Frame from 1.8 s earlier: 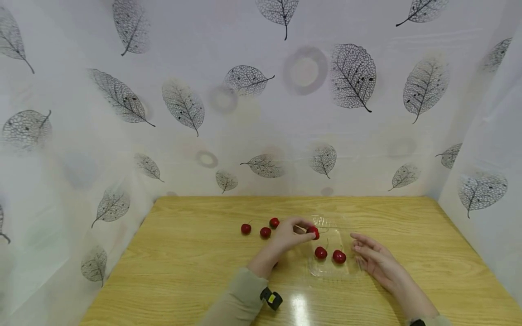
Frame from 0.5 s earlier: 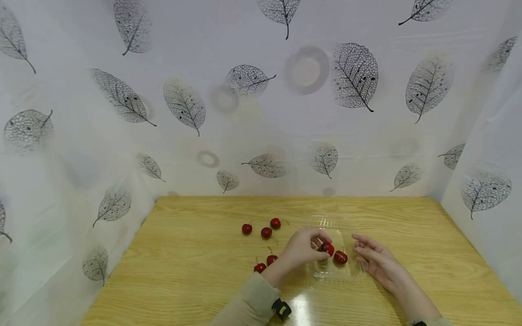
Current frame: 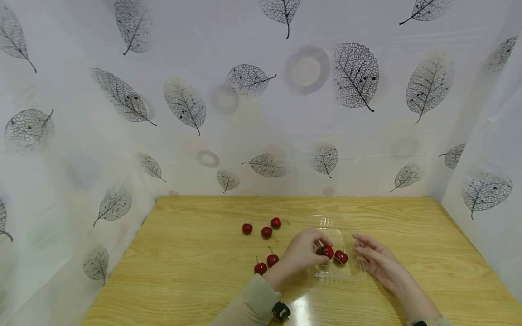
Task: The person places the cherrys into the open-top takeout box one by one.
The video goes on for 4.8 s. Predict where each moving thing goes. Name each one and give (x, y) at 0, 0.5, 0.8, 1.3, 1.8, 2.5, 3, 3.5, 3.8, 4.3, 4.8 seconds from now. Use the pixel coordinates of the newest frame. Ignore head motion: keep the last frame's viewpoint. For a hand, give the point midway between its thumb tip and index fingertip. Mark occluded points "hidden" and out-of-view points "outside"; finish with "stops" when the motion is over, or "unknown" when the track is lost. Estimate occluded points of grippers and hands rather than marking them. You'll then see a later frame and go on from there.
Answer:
left hand: (330, 256) (330, 256) (330, 256) (330, 251) (326, 244) (308, 230) (290, 222) (272, 216) (265, 216) (255, 218) (246, 222)

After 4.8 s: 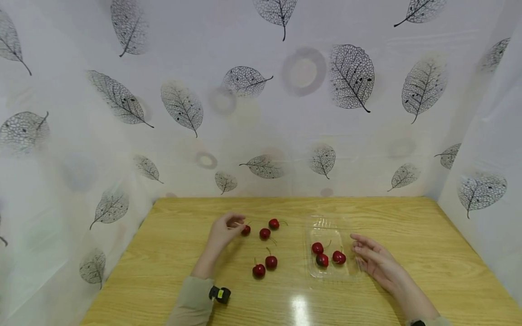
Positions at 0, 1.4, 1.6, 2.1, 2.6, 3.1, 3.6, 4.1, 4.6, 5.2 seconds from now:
red cherry: (245, 230) (245, 230) (245, 230) (245, 230) (245, 229) (245, 229) (245, 228) (249, 227) (257, 224) (269, 222)
left hand: (244, 223) (244, 228) (244, 228) (244, 230) (244, 229) (245, 229) (245, 228) (249, 227) (256, 224) (269, 223)

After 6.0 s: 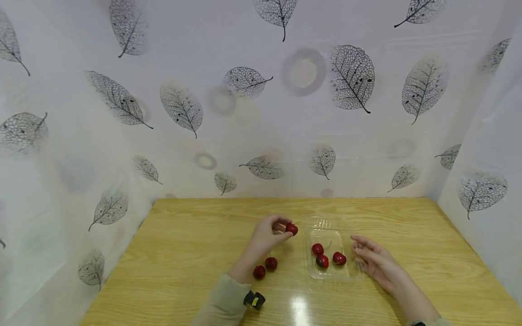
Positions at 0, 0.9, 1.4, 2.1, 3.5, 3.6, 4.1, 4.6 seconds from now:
red cherry: (291, 229) (311, 238) (321, 243) (327, 249) (332, 255) (329, 254) (330, 246) (337, 245)
left hand: (292, 229) (312, 238) (322, 244) (329, 250) (333, 257) (333, 256) (331, 255) (330, 253)

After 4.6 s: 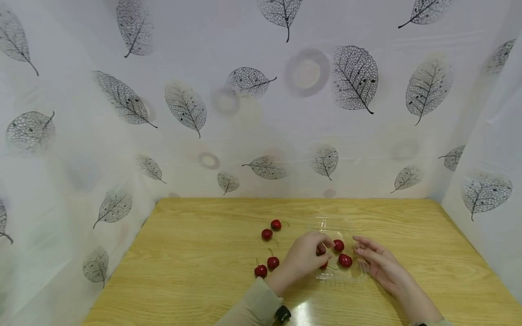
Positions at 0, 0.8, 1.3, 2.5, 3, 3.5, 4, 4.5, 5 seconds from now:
left hand: (333, 253) (324, 249) (307, 239) (266, 234) (259, 245) (256, 252) (259, 261) (262, 268) (265, 274)

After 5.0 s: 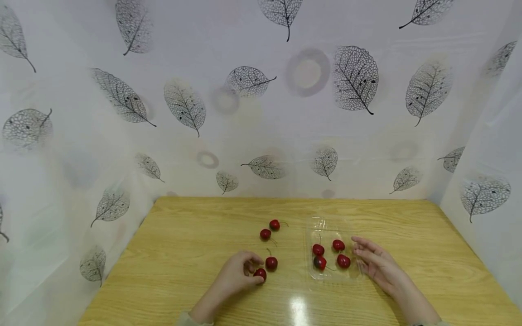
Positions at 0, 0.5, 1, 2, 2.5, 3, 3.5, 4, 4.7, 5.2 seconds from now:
red cherry: (260, 275) (260, 274) (258, 270) (258, 260) (263, 258) (276, 255) (288, 254) (301, 250) (320, 247) (328, 249)
left hand: (263, 275) (263, 275) (262, 271) (260, 260) (266, 257) (278, 255) (291, 253) (305, 249) (324, 247) (332, 250)

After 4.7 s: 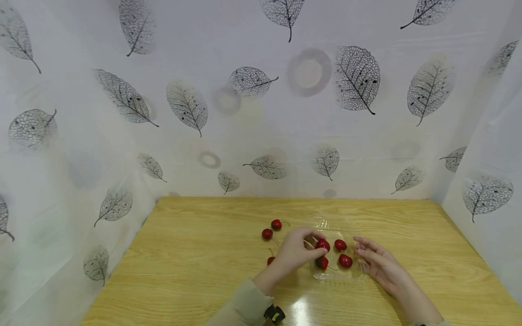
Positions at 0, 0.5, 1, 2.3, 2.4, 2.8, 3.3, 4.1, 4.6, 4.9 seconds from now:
red cherry: (322, 246) (330, 249) (331, 253) (336, 269) stops
left hand: (326, 246) (334, 250) (335, 255) (336, 264) (336, 264) (335, 263) (336, 261) (319, 252) (306, 248) (298, 247)

